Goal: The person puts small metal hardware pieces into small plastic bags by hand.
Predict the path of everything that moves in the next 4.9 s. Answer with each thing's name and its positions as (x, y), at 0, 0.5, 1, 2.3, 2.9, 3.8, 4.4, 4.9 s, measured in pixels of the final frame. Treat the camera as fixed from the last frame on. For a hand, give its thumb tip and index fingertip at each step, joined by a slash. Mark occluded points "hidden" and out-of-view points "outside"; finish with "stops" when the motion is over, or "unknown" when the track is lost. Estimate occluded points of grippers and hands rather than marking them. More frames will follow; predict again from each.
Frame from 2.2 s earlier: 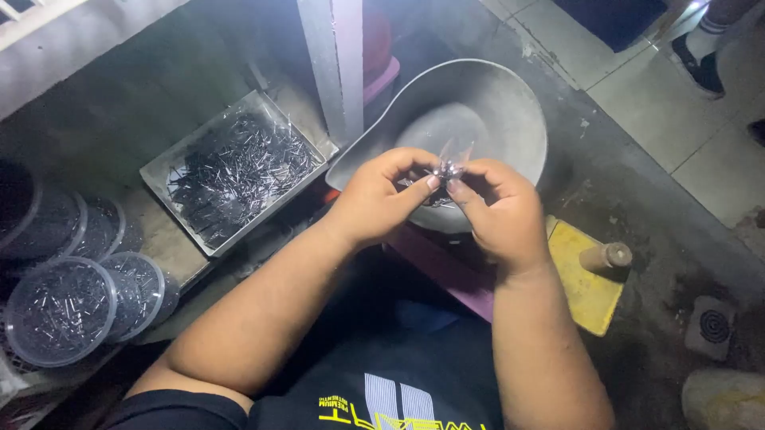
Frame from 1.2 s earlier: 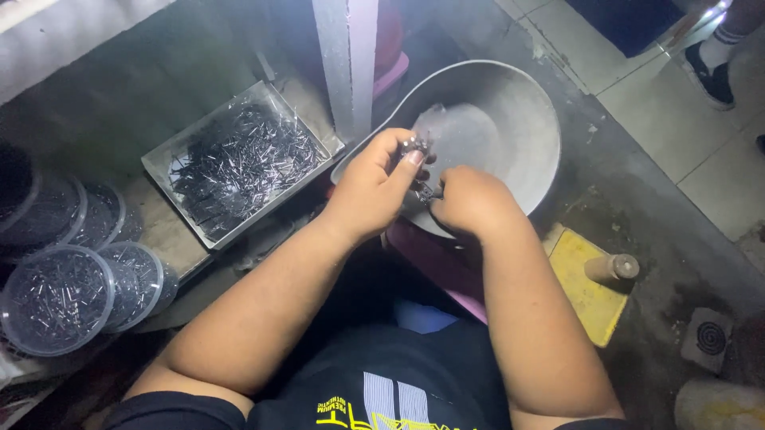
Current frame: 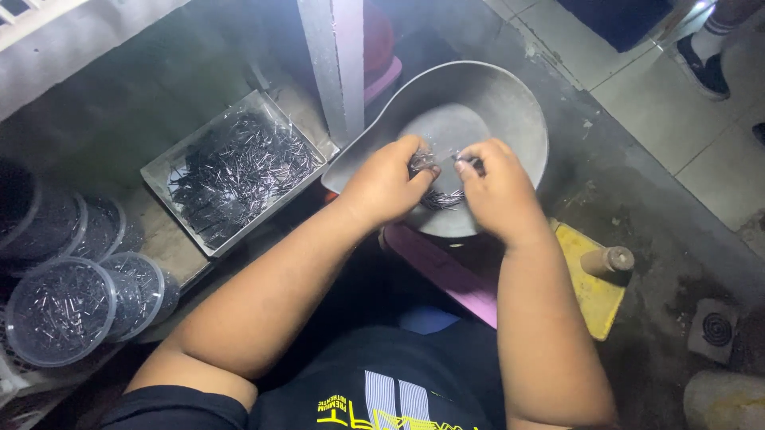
pinch of small metal nails: (461, 158) (469, 167) (474, 162) (458, 165) (460, 165) (459, 167) (461, 157) (447, 165)
left hand: (428, 174)/(425, 158) (427, 179)/(424, 167) (423, 179)/(419, 170) (431, 188)/(422, 177) (432, 183)/(426, 169) (435, 192)/(430, 168) (433, 170)/(435, 154) (435, 171)/(440, 158)
right hand: (463, 164)/(462, 159) (472, 175)/(471, 166) (483, 167)/(481, 165) (471, 164)/(470, 155) (471, 171)/(472, 153) (457, 169)/(462, 160) (460, 168)/(468, 151) (455, 174)/(455, 161)

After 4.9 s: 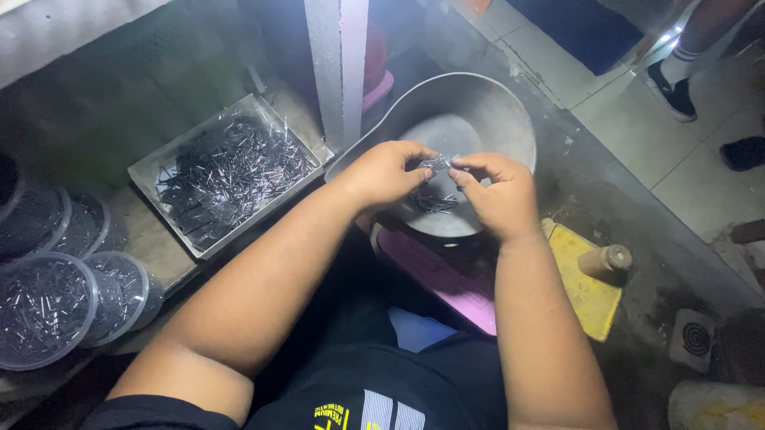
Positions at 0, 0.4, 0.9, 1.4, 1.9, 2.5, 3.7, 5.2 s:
small clear plastic bag of nails: (434, 165) (422, 138) (421, 151) (417, 149) (415, 138) (424, 159) (432, 165) (432, 169)
pinch of small metal nails: hidden hidden hidden hidden (436, 187) (478, 151) (465, 156) (469, 163)
left hand: (435, 168)/(440, 157) (423, 152)/(422, 140) (428, 163)/(429, 150) (428, 168)/(425, 145) (425, 157)/(413, 139) (428, 172)/(430, 152) (427, 177)/(433, 161) (428, 181)/(434, 166)
right hand: (455, 172)/(454, 158) (458, 188)/(443, 174) (437, 212)/(442, 208) (433, 213)/(441, 212) (439, 191)/(442, 195) (479, 152)/(480, 149) (472, 156)/(469, 152) (469, 163)/(479, 150)

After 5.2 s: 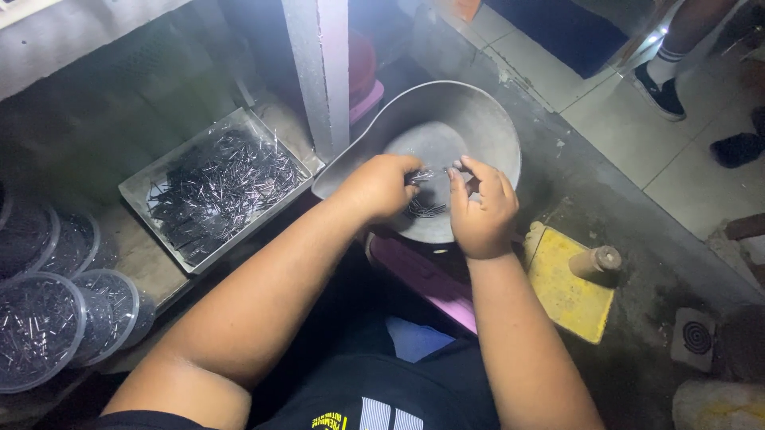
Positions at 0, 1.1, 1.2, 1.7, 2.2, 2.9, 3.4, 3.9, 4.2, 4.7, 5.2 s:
small clear plastic bag of nails: (420, 177) (422, 169) (421, 167) (422, 168) (411, 152) (414, 159) (411, 158) (413, 154) (420, 159) (410, 165) (419, 167)
pinch of small metal nails: (454, 170) (436, 172) hidden hidden hidden hidden hidden hidden hidden hidden hidden
pinch of small metal nails: hidden hidden hidden hidden hidden hidden (427, 193) (438, 171) (446, 162) (460, 148) (453, 151)
left hand: (416, 188)/(421, 173) (422, 181)/(424, 168) (421, 180)/(424, 164) (424, 181)/(425, 158) (408, 165)/(412, 146) (413, 175)/(415, 154) (416, 172)/(416, 148) (416, 165)/(415, 142) (418, 168)/(417, 144) (405, 177)/(407, 155) (412, 183)/(412, 163)
right hand: (455, 169)/(463, 156) (436, 172)/(438, 171) (426, 180)/(434, 169) (428, 184)/(431, 180) (409, 208)/(428, 196) (413, 215)/(426, 213) (419, 201)/(432, 201) (436, 173)/(433, 171) (444, 170)/(436, 170) (469, 154)/(463, 149) (467, 153)/(457, 150)

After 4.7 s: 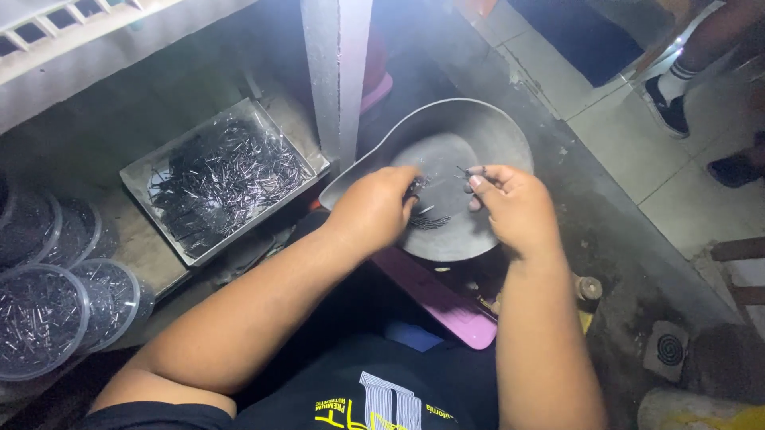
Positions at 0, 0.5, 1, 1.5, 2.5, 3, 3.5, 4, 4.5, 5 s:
small clear plastic bag of nails: (417, 186) (426, 189) (431, 194) (433, 192) (436, 200) (445, 203) (449, 194) (453, 192) (454, 186) (413, 149)
pinch of small metal nails: (469, 174) (462, 182) (456, 181) (455, 179) (454, 189) hidden hidden hidden hidden hidden
left hand: (411, 199)/(415, 176) (418, 205)/(420, 184) (421, 208)/(425, 188) (428, 205)/(431, 181) (444, 214)/(444, 191) (443, 214)/(435, 196) (456, 211)/(456, 188) (465, 208)/(465, 182) (459, 204)/(461, 169) (415, 167)/(413, 151)
right hand: (477, 183)/(471, 174) (476, 186)/(465, 180) (468, 184)/(465, 174) (474, 180)/(461, 169) (456, 192)/(458, 181) (452, 220)/(446, 195) (456, 218)/(451, 193) (460, 214)/(457, 197) (455, 205)/(460, 192) (462, 209)/(457, 189)

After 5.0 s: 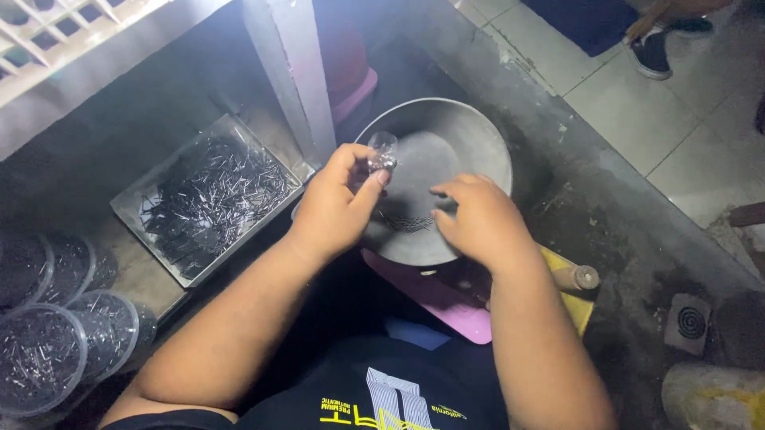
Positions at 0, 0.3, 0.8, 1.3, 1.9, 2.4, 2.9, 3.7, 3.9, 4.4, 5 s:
small clear plastic bag of nails: (380, 156) (376, 165) (388, 178) (394, 188) (400, 191) (402, 193) (401, 194) (402, 191) (402, 193) (400, 190) (406, 197)
pinch of small metal nails: hidden hidden hidden hidden (428, 208) (429, 204) (430, 203) (430, 197) (432, 196) (429, 187) (434, 193)
left hand: (383, 176)/(381, 159) (379, 179)/(378, 162) (403, 199)/(394, 170) (399, 200)/(402, 177) (396, 204)/(402, 189) (409, 201)/(405, 185) (412, 200)/(409, 187) (411, 197)/(410, 184) (407, 201)/(411, 186) (412, 194)/(409, 180) (420, 202)/(419, 188)
right hand: (440, 211)/(435, 190) (423, 229)/(424, 214) (434, 226)/(435, 226) (432, 224)/(434, 233) (427, 216)/(427, 208) (419, 211)/(418, 202) (418, 209)/(419, 200) (420, 208)/(422, 185) (421, 204)/(420, 192) (436, 189)/(435, 172) (434, 194)/(435, 181)

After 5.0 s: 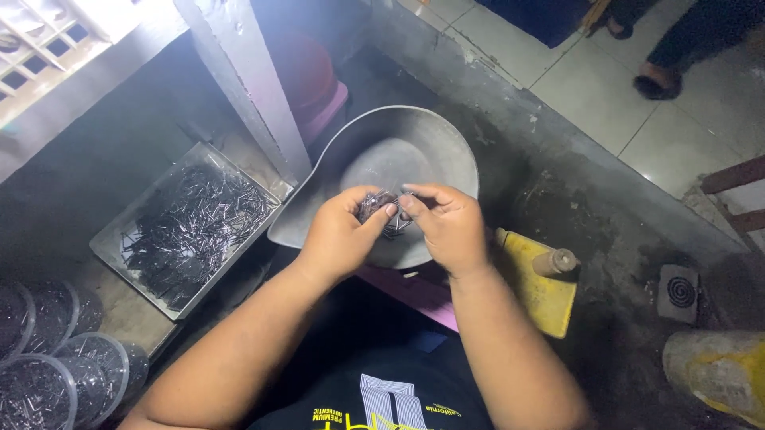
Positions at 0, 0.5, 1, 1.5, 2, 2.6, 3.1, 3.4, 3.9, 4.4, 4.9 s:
small clear plastic bag of nails: (378, 204) (383, 204) (381, 202) (389, 210) (391, 211) (387, 209) (386, 212) (384, 212) (360, 194) (348, 191) (352, 197)
left hand: (392, 207)/(389, 194) (395, 206)/(394, 194) (392, 207)/(390, 192) (395, 218)/(391, 198) (392, 220)/(396, 192) (400, 219)/(397, 198) (398, 219)/(399, 202) (400, 220)/(398, 201) (365, 203)/(368, 183) (351, 205)/(352, 176) (356, 210)/(358, 184)
right hand: (404, 198)/(404, 185) (399, 198)/(409, 185) (421, 191)/(425, 181) (428, 188)/(430, 177) (420, 186)/(419, 174) (399, 199)/(396, 191) (405, 207)/(397, 202) (405, 201)/(392, 202) (406, 213)/(403, 198) (383, 236)/(390, 222) (394, 234)/(396, 233)

